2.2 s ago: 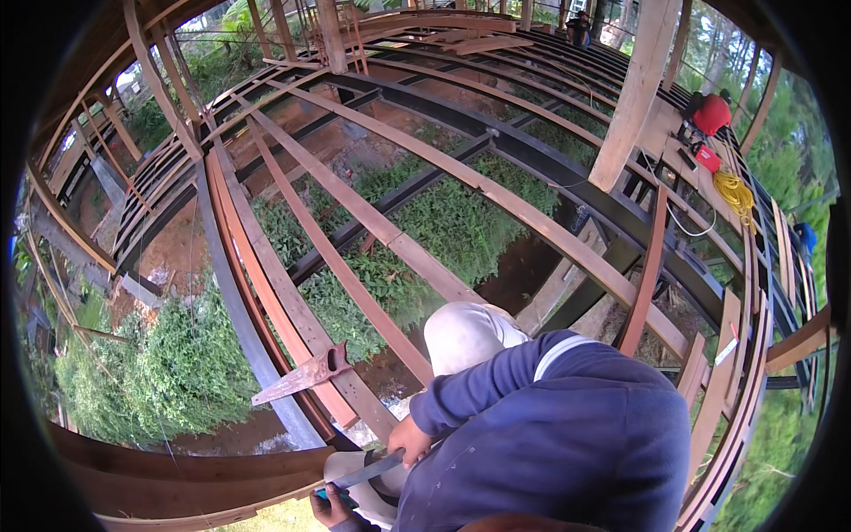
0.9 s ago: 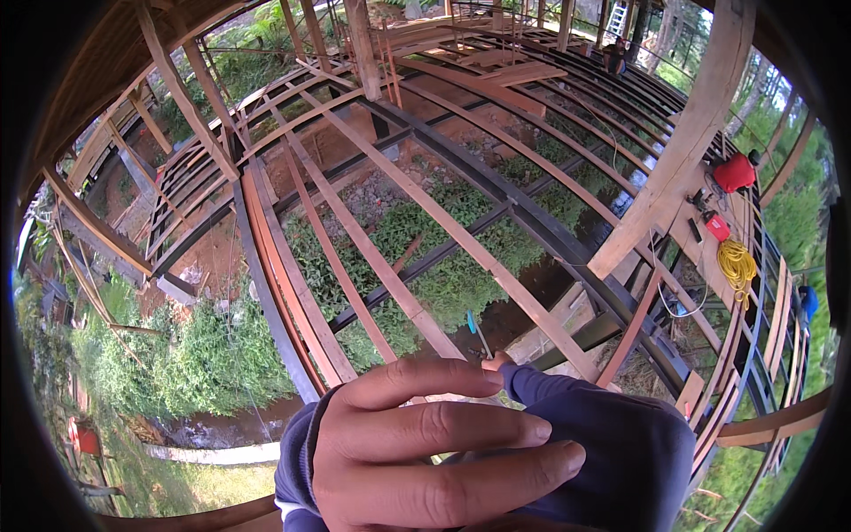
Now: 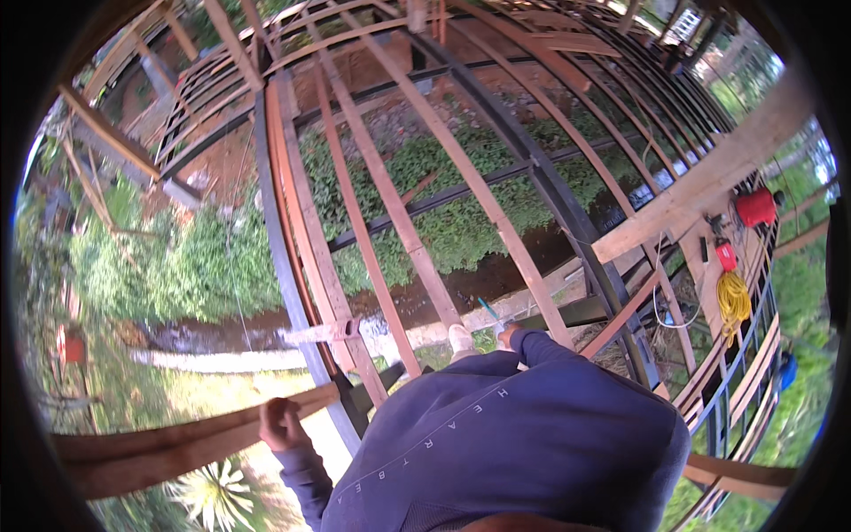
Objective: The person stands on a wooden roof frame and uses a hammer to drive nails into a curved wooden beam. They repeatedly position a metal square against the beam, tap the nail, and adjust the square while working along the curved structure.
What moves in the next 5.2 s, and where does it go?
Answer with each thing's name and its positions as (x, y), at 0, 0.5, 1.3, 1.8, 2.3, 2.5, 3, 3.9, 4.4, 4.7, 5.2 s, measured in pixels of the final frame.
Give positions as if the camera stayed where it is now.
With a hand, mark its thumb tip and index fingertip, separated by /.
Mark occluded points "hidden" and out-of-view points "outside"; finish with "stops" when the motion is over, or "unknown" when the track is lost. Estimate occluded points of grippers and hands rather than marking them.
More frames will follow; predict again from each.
metal try square with teal handle: (493, 315) (469, 297) (466, 291) (416, 306) (432, 313) (447, 303) (376, 303) (480, 441) (590, 390) (577, 417) (535, 437)
small dark pencil: hidden hidden hidden hidden hidden hidden hidden (395, 445) (385, 477) (380, 492) (374, 512)
right hand: (496, 346)/(496, 344) (485, 317)/(493, 317) (484, 302)/(492, 298) (439, 304)/(447, 296) (458, 310)/(464, 304) (472, 305)/(478, 299) (409, 284)/(408, 281) (415, 430)/(407, 438) (381, 397)/(382, 393) (389, 408)/(385, 403) (378, 515)/(379, 510)

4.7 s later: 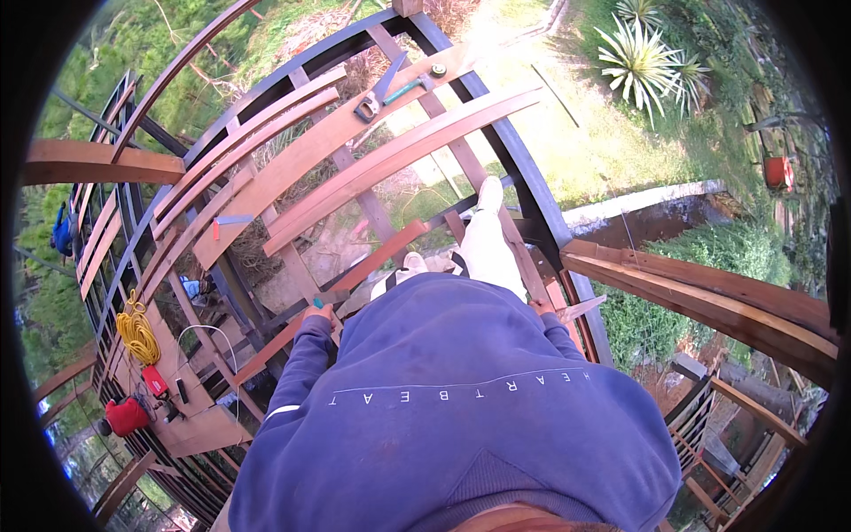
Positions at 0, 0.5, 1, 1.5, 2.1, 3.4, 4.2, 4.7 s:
metal try square with teal handle: (323, 303) (364, 266) (388, 290) (360, 287) (298, 293) (217, 116) (217, 133) (207, 140)
small dark pencil: (557, 225) (555, 178) (515, 96) (489, 68) (440, 87) hidden hidden hidden
left hand: (330, 304)/(328, 315) (367, 272)/(366, 280) (399, 283)/(393, 299) (361, 284)/(367, 296) (302, 286)/(305, 297) (220, 112)/(220, 126) (216, 133)/(218, 145) (207, 141)/(209, 154)
right hand: (529, 301)/(530, 300) (552, 175)/(548, 178) (517, 97)/(512, 100) (479, 77)/(478, 78) (431, 98)/(436, 97) (379, 51)/(389, 59) (319, 33)/(323, 43) (354, 74)/(361, 80)

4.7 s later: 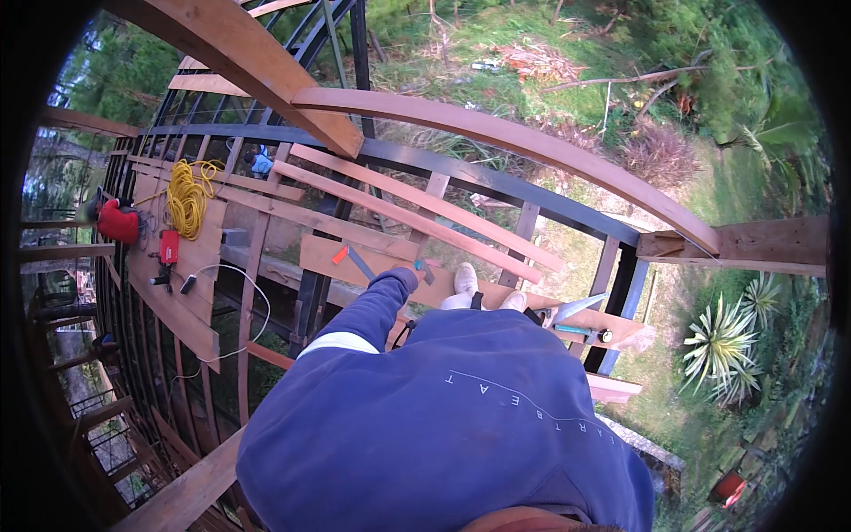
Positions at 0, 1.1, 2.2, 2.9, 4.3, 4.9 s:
metal try square with teal handle: (425, 265) (432, 262) (455, 312) (456, 327) (461, 318) (452, 298)
small dark pencil: hidden hidden (702, 288) (718, 270) (717, 270) (663, 300)
left hand: (425, 273)/(414, 279) (433, 263)/(423, 268) (460, 323)/(445, 318) (460, 337)/(446, 333) (466, 329)/(451, 327) (453, 308)/(443, 309)
right hand: (568, 365)/(566, 369) (562, 371)/(559, 375) (702, 286)/(700, 291) (718, 268)/(715, 270) (716, 268)/(716, 270) (665, 299)/(665, 298)

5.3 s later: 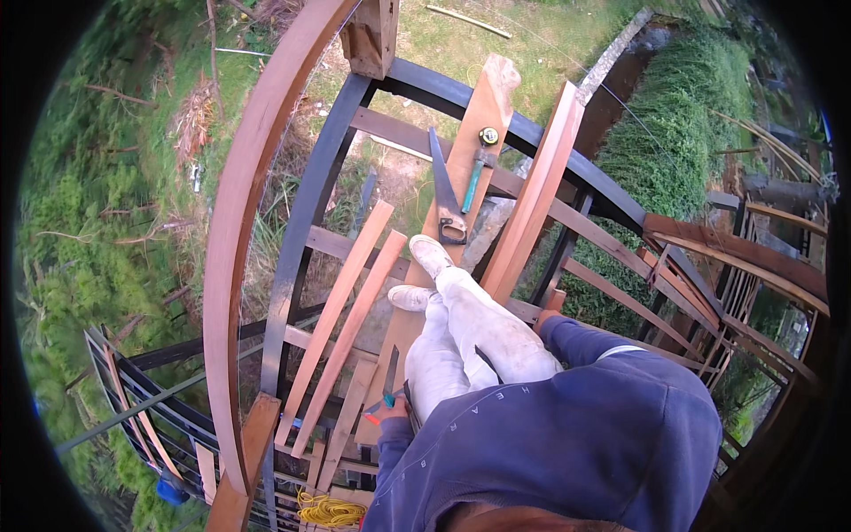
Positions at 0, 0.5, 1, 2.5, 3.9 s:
metal try square with teal handle: (390, 379) (394, 340) (387, 326) (343, 208) (394, 140)
hand saw with dark handle: (444, 192) (444, 188) (446, 188) (468, 93) (471, 99)
left hand: (400, 394)/(400, 400) (418, 373)/(409, 370) (417, 363)/(408, 358) (350, 226)/(343, 226) (216, 275)/(193, 264)
right hand: (535, 325)/(540, 322) (446, 245)/(457, 242) (447, 242)/(454, 233) (475, 117)/(478, 112) (396, 158)/(397, 158)

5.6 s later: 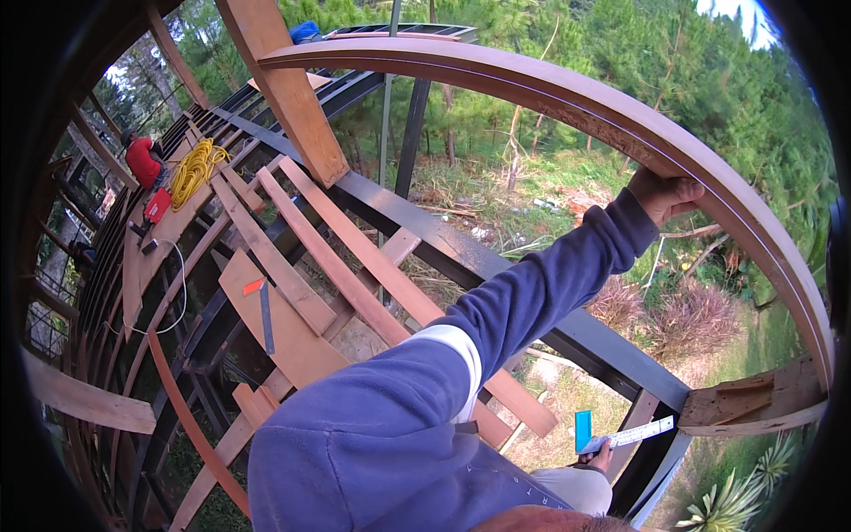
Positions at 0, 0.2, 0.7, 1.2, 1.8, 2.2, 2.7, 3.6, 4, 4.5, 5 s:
metal try square with teal handle: (622, 436) (625, 459) (605, 526) (633, 472) (642, 474) (661, 427) (485, 435) (243, 134) (257, 105) (257, 98) (256, 96)
small dark pencil: hidden hidden outside hidden hidden hidden hidden (410, 478) (363, 472) hidden hidden
left hand: (704, 191)/(705, 163) (702, 180)/(701, 159) (646, 121)/(656, 106) (644, 119)/(652, 105) (714, 187)/(715, 167) (670, 318)/(652, 295) (478, 460)/(499, 471) (238, 134)/(236, 146) (253, 105)/(250, 115) (253, 97)/(250, 107) (251, 97)/(247, 104)
right hand: (613, 442)/(606, 443) (612, 460)/(605, 460) (593, 523)/(590, 521) (623, 469)/(618, 468) (634, 470)/(628, 474) (639, 430)/(637, 431) outside/(470, 526) (410, 458)/(415, 469) (364, 452)/(369, 466) (356, 460)/(358, 472) (357, 465)/(358, 477)

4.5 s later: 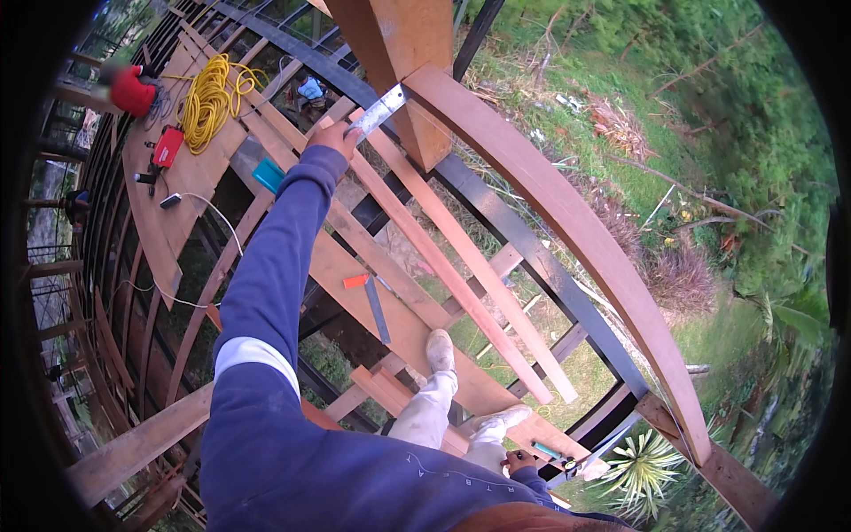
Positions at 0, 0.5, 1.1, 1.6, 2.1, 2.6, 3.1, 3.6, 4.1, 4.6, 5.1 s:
metal try square with teal handle: (360, 126) (360, 126) (358, 124) (403, 369) (392, 385) (361, 383) (380, 372) (395, 343) (378, 357) (516, 440) (547, 455)
small dark pencil: hidden hidden hidden hidden hidden hidden hidden hidden (540, 465) (523, 442) (541, 465)
left hand: (357, 130)/(347, 135) (356, 131)/(344, 135) (354, 130)/(342, 136) (392, 378)/(385, 387) (383, 395)/(375, 405) (355, 393)/(353, 404) (370, 385)/(366, 398) (384, 354)/(380, 370) (370, 370)/(357, 382) (518, 447)/(520, 440) (534, 469)/(533, 467)
right hand: (509, 453)/(508, 457) (504, 452)/(502, 456) (501, 452)/(498, 454) (493, 453)/(496, 450) (536, 457)/(538, 453) (529, 432)/(532, 427) (528, 379)/(527, 381) (520, 418)/(522, 411) (531, 475)/(536, 470) (515, 457)/(511, 449) (531, 478)/(525, 476)

